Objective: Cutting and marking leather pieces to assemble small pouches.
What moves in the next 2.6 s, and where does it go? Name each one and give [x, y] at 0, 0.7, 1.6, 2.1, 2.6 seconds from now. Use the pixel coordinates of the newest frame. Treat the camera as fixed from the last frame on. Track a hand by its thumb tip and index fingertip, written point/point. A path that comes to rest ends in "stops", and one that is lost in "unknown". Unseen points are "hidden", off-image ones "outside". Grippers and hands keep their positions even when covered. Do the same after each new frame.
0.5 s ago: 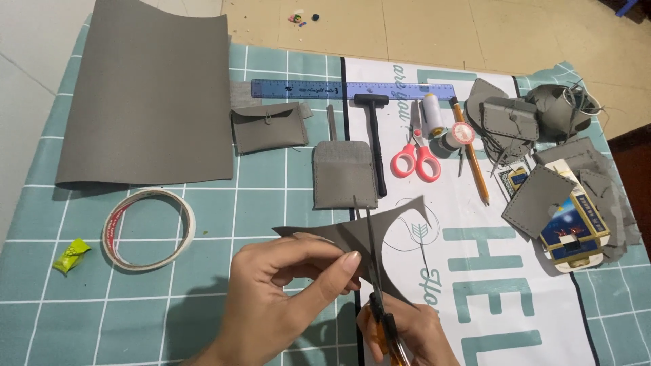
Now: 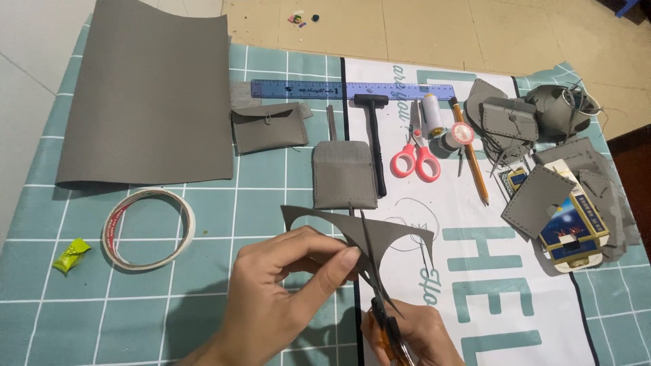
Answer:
gray leather scrap with curved cutouts: [367, 236] [372, 242] [378, 245] [380, 247] [385, 248]
left hand: [351, 259]/[354, 259] [349, 254]/[348, 259] [361, 278]/[362, 275] [364, 278]/[363, 277] [362, 271]/[360, 273]
right hand: [359, 341]/[372, 351] [362, 351]/outside [360, 356]/[371, 359] [393, 356]/[394, 362] [381, 349]/[385, 364]

